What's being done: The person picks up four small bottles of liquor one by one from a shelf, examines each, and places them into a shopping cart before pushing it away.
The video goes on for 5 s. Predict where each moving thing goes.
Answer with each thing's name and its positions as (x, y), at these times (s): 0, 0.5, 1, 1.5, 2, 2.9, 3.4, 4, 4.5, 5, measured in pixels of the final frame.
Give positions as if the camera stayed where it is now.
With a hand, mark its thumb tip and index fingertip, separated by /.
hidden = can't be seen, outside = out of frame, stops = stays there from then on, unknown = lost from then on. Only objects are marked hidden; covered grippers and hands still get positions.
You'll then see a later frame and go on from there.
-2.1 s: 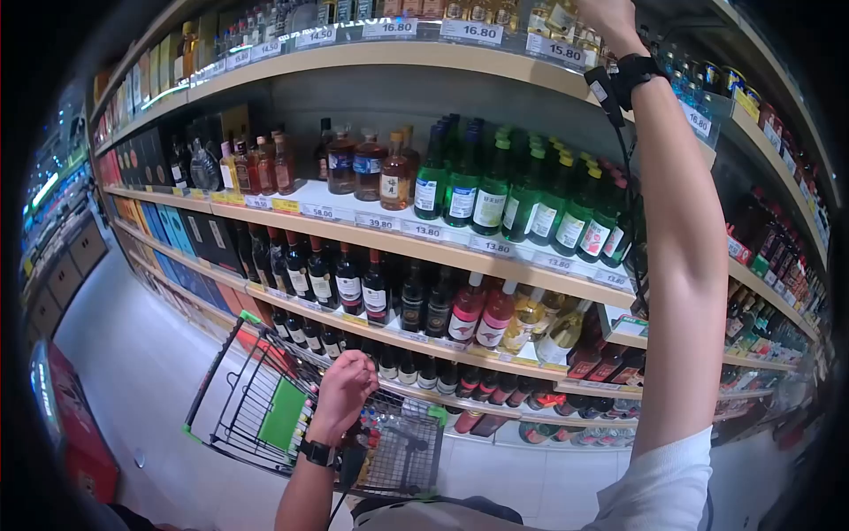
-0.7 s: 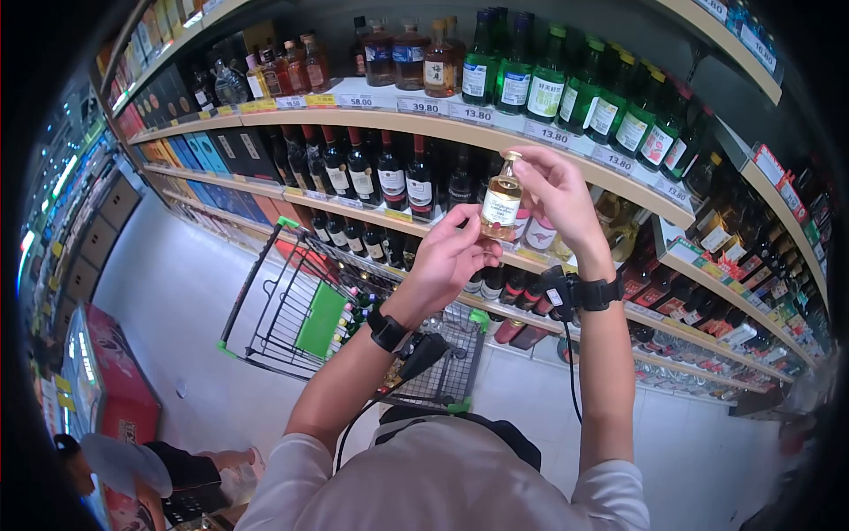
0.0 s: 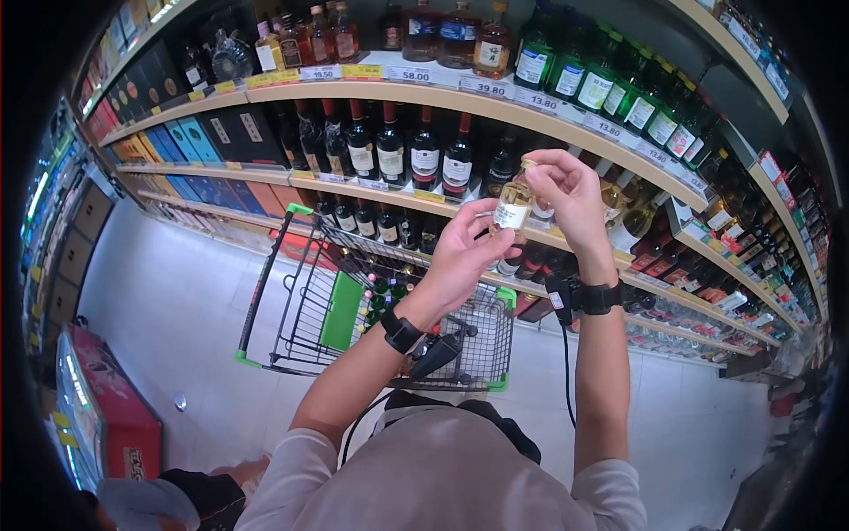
small pale-gold liquor bottle with white label: (512, 208) (444, 226) (422, 218) (415, 229) (428, 242) (461, 324) (453, 358) (449, 331) (446, 311) (444, 311)
left hand: (506, 228)/(502, 200) (421, 228)/(453, 224) (411, 231)/(438, 224) (401, 234)/(429, 232) (393, 254)/(417, 253) (349, 300)/(355, 300) (355, 313)/(359, 314) (353, 334)/(356, 335) (348, 341)/(351, 344) (353, 332)/(356, 335)
right hand: (530, 171)/(524, 160) (464, 182)/(461, 167) (445, 179)/(436, 167) (430, 186)/(437, 182) (444, 215)/(447, 216) (471, 326)/(474, 324) (453, 361)/(460, 364) (446, 330)/(455, 334) (443, 315)/(449, 313) (453, 324)/(455, 319)

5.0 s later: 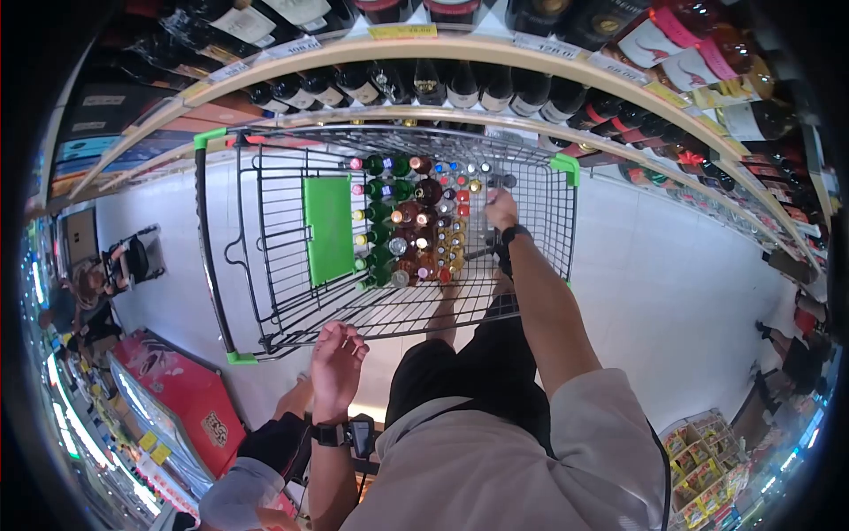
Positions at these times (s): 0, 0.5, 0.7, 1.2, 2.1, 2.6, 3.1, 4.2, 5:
left hand: (334, 329)/(342, 329) (316, 339)/(323, 337) (318, 334)/(325, 333) (338, 315)/(345, 318) (441, 394)/(448, 390) (438, 421)/(447, 417) (434, 424)/(442, 420) unknown
right hand: (487, 204)/(489, 196) (514, 249)/(514, 248) (525, 262)/(524, 259) (622, 270)/(615, 266) unknown

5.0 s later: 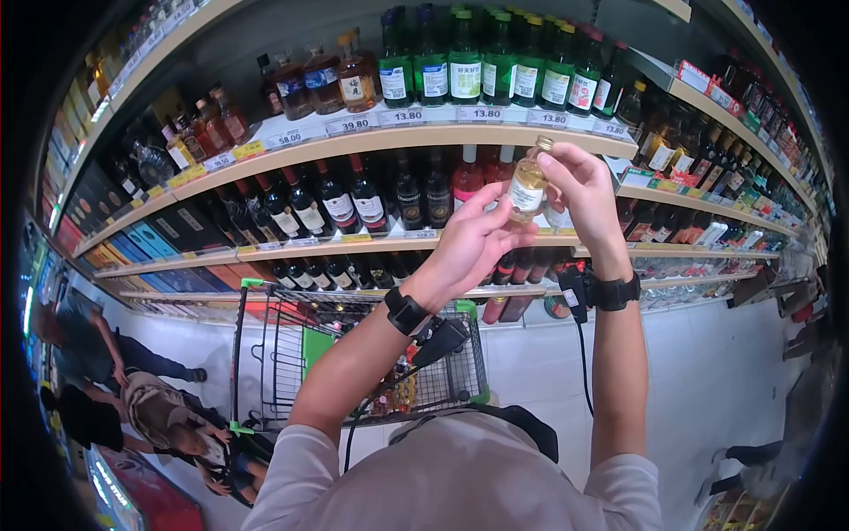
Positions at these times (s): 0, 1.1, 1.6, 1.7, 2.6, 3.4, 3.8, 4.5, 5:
small pale-gold liquor bottle with white label: (527, 187) (530, 195) (517, 190) (514, 190) (485, 203) (450, 248) (450, 282) (453, 351) (434, 371)
left hand: (502, 197)/(523, 187) (499, 211)/(532, 209) (494, 210)/(510, 201) (491, 211)/(508, 204) (462, 223)/(486, 213) (423, 254)/(454, 254) (376, 308)/(387, 304) (323, 358)/(328, 356) (306, 375)/(311, 375)
right hand: (543, 160)/(533, 153) (545, 152)/(531, 142) (527, 148)/(522, 141) (521, 150)/(517, 143) (492, 163)/(476, 148) (446, 215)/(452, 217) (449, 270)/(460, 269) (454, 347)/(463, 345) (433, 370)/(441, 367)

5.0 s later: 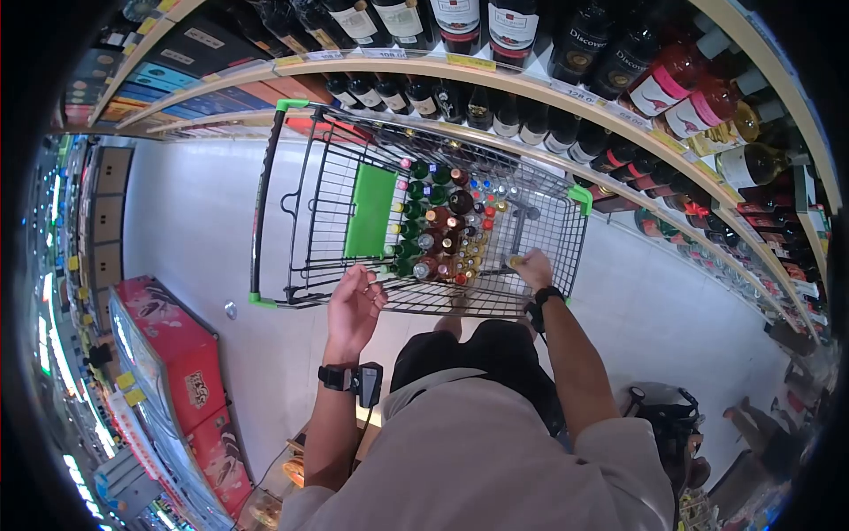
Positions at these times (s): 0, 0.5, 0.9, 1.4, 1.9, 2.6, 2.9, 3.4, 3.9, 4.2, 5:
small pale-gold liquor bottle with white label: (516, 262) (506, 230) (500, 217) (500, 217) (500, 217) hidden hidden hidden hidden hidden hidden
left hand: (354, 271)/(362, 271) (339, 276)/(345, 277) (338, 275)/(344, 276) (334, 270)/(342, 272) (370, 271)/(372, 261) (454, 266)/(455, 239) (459, 269)/(462, 251) (470, 282)/(473, 271) (487, 299)/(494, 287) (480, 303)/(483, 292) (547, 297)/(559, 271)
right hand: (515, 261)/(526, 259) (505, 225)/(512, 228) (498, 221)/(503, 219) (504, 235)/(506, 228) (530, 260)/(528, 258) (683, 225)/(688, 210) (812, 192)/(813, 187) unknown

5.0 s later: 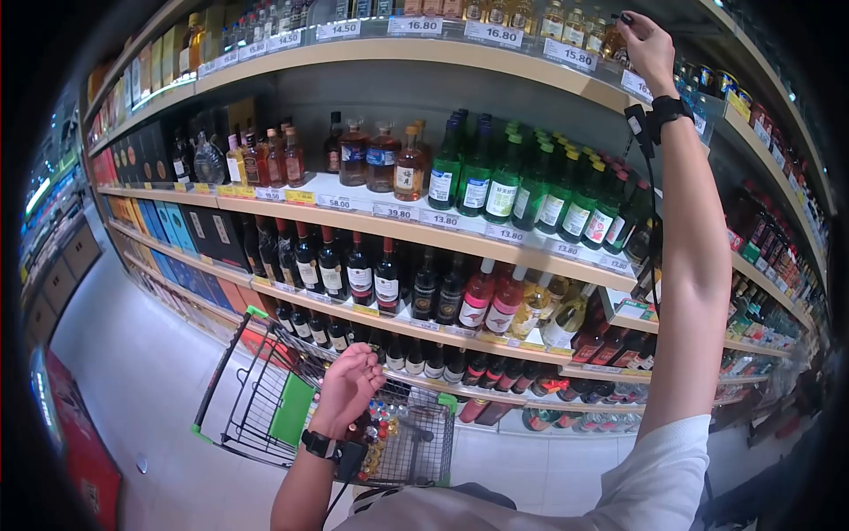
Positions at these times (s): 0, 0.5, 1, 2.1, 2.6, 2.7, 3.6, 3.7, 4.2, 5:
small amber liquor bottle with black label: (616, 40) (582, 129) (468, 285) (450, 298) (441, 305) (443, 306) (398, 393) (396, 398) (399, 442) (391, 441)
left hand: (361, 355)/(365, 350) (383, 325)/(389, 317) (432, 297)/(446, 279) (439, 322)/(435, 297) (411, 310)/(442, 310) (412, 309)/(442, 306) (378, 389)/(394, 388) (363, 396)/(374, 392) (302, 408)/(306, 413) (289, 429)/(287, 428)
right hand: (619, 22)/(625, 13) (603, 107)/(603, 94) (485, 256)/(487, 239) (466, 267)/(458, 248) (453, 268)/(448, 256) (446, 266)/(449, 261) (405, 378)/(410, 376) (400, 392)/(408, 390) (401, 444)/(408, 439) (390, 442)/(398, 441)

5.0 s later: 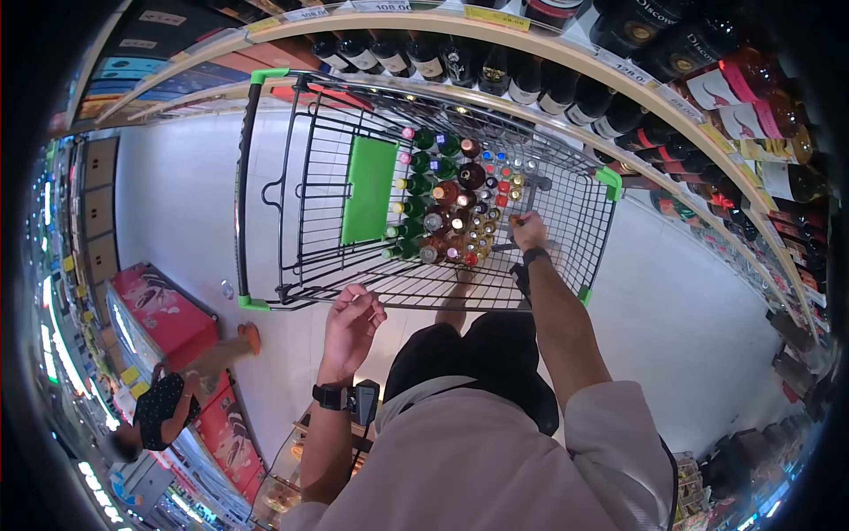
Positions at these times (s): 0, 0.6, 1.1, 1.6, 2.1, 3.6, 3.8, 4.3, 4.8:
left hand: (367, 298)/(364, 295) (367, 295)/(365, 296) (391, 298)/(384, 295) (419, 281)/(423, 284) (558, 314)/(560, 299) (780, 440)/(790, 437) (777, 456)/(790, 454) (743, 467)/(756, 458) (750, 491)/(761, 474)
right hand: (514, 220)/(524, 219) (514, 212)/(516, 209) (540, 245)/(541, 240) (594, 256)/(593, 254) (675, 259)/(671, 253) unknown

